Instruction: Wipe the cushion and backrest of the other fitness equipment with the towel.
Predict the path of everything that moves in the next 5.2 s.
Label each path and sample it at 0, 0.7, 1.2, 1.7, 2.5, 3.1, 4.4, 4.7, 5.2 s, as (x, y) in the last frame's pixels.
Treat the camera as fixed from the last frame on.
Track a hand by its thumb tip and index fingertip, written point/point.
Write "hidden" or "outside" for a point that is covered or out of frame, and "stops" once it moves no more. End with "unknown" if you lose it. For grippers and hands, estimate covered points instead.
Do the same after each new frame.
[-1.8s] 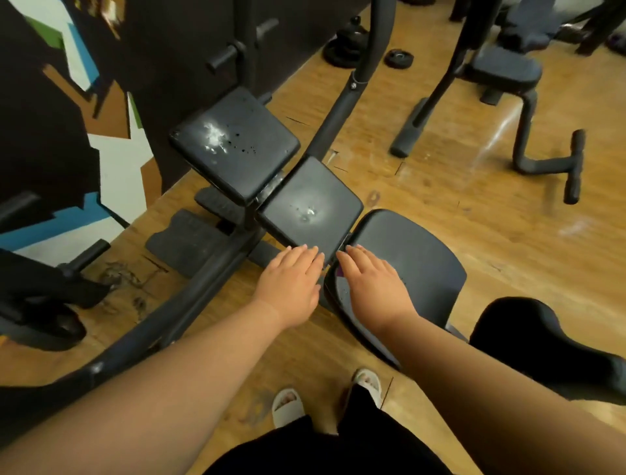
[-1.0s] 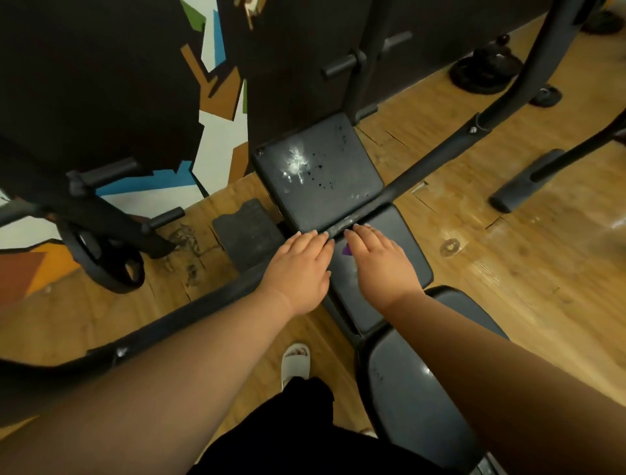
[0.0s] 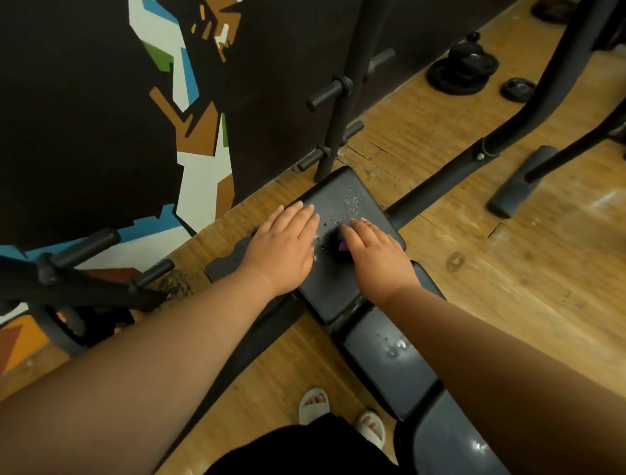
small purple towel: (342, 246) (329, 200) (344, 184) (325, 188) (333, 186) (344, 198) (351, 193) (361, 208) (352, 194)
left hand: (314, 239)/(318, 204) (296, 208)/(297, 183) (302, 217)/(304, 194) (302, 220)/(306, 192) (322, 211)/(323, 177) stops
right hand: (357, 250)/(343, 215) (346, 206)/(332, 171) (346, 182)/(348, 171) (329, 190)/(328, 177) (337, 185)/(337, 174) (350, 203)/(349, 193) (357, 194)/(354, 184) (367, 210)/(362, 202) (357, 193)/(353, 186)

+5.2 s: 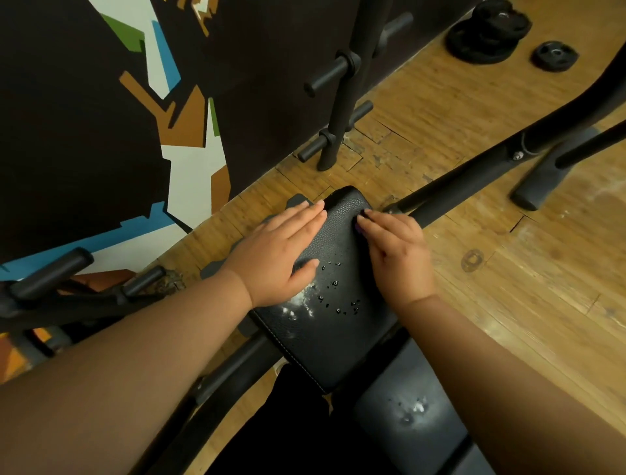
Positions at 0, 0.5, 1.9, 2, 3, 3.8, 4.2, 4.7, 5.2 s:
small purple towel: (359, 227) (344, 205) (320, 219) (299, 234) (296, 237) (252, 281) (256, 303) hidden hidden
left hand: (315, 257)/(323, 210) (313, 255)/(320, 211) (268, 263)/(287, 227) (263, 261)/(286, 228) (247, 267)/(269, 235) (242, 273)/(263, 243) (241, 276)/(260, 245) stops
right hand: (366, 226)/(361, 216) (351, 208)/(349, 196) (323, 223)/(324, 211) (303, 244)/(304, 228) (301, 245)/(299, 230) (261, 294)/(256, 278) (268, 315)/(259, 301) (280, 313)/(266, 294) (272, 308)/(257, 287)

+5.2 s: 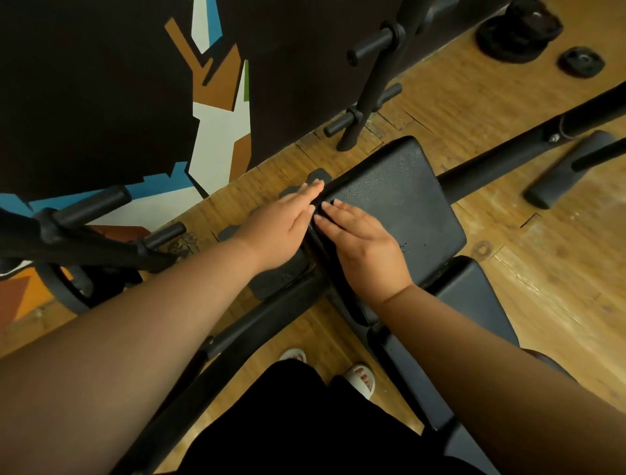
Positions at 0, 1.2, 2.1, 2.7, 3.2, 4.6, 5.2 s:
left hand: (311, 204)/(322, 178) (326, 198)/(338, 168) (327, 200)/(342, 173) (332, 209)/(339, 181) (336, 221)/(336, 185) (324, 248)/(327, 206) (331, 255)/(326, 209)
right hand: (333, 235)/(320, 215) (358, 224)/(353, 202) (372, 223)/(370, 202) (373, 253)/(362, 235) (370, 216)/(356, 201) (354, 275)/(336, 252) (356, 274)/(338, 255)

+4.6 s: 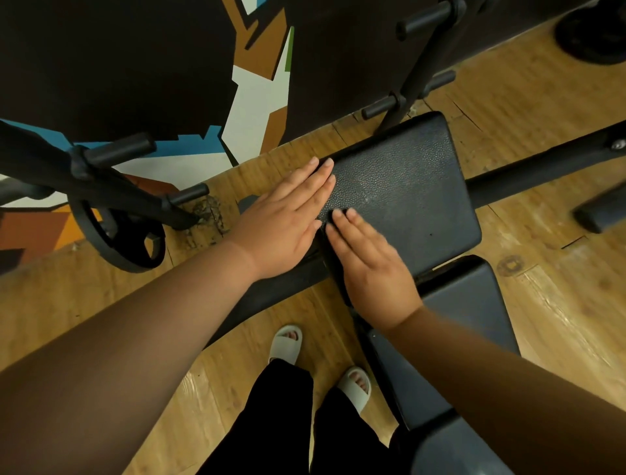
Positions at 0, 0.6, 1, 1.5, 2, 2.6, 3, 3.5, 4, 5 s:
left hand: (317, 215)/(329, 172) (323, 224)/(328, 176) (331, 239)/(330, 189) (347, 242)/(333, 185) (353, 247)/(334, 187) (377, 230)/(368, 180) (376, 232)/(371, 179) (375, 233)/(371, 180) (382, 232)/(388, 180) (379, 231)/(386, 186)
right hand: (347, 251)/(332, 223) (348, 249)/(333, 227) (355, 249)/(343, 228) (372, 265)/(359, 241) (398, 251)/(386, 229) (408, 242)/(406, 216) (410, 239)/(406, 213) (430, 227)/(423, 206) (444, 216)/(445, 189) (453, 212)/(451, 188)

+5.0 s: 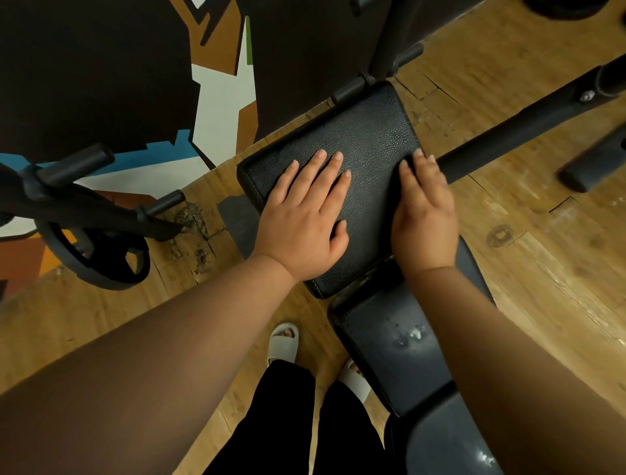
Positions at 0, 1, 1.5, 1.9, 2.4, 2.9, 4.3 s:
small purple towel: hidden (413, 172) (422, 138) (411, 116) (406, 105) (413, 120) (409, 102)
left hand: (337, 215)/(339, 167) (378, 167)/(373, 111) (381, 167)/(375, 109) (393, 152)/(387, 90) stops
right hand: (413, 186)/(409, 161) (410, 183)/(422, 150) (423, 137)/(423, 118) (411, 110)/(404, 95) (405, 94)/(395, 87) (408, 109)/(399, 97) (401, 99)/(394, 80)

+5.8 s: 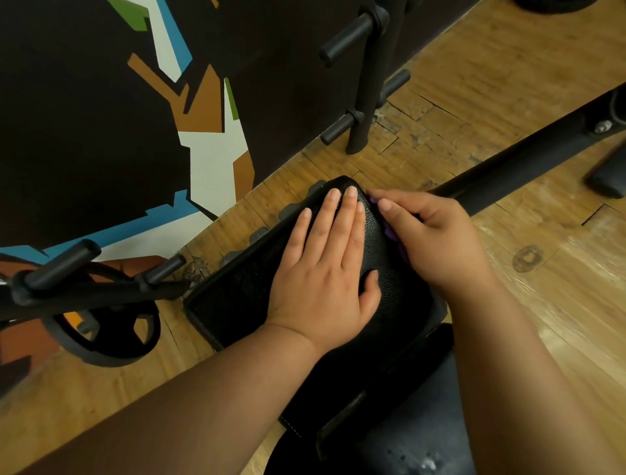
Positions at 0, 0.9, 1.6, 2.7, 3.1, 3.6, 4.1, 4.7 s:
small purple towel: (387, 223) hidden (402, 236) (421, 262) (426, 264) (424, 282) hidden hidden
left hand: (369, 265)/(352, 196) (376, 268)/(359, 201) (393, 273)/(362, 199) (404, 272)/(374, 204) (403, 271)/(376, 204) (386, 273)/(370, 215) (272, 328)/(251, 271) (189, 375)/(168, 319)
right hand: (382, 196)/(370, 184) (382, 208)/(370, 219) (406, 232)/(390, 225) (430, 260)/(410, 252) (437, 262)/(417, 260) (421, 287)/(423, 261) (369, 300)/(365, 270) (225, 338)/(203, 311)

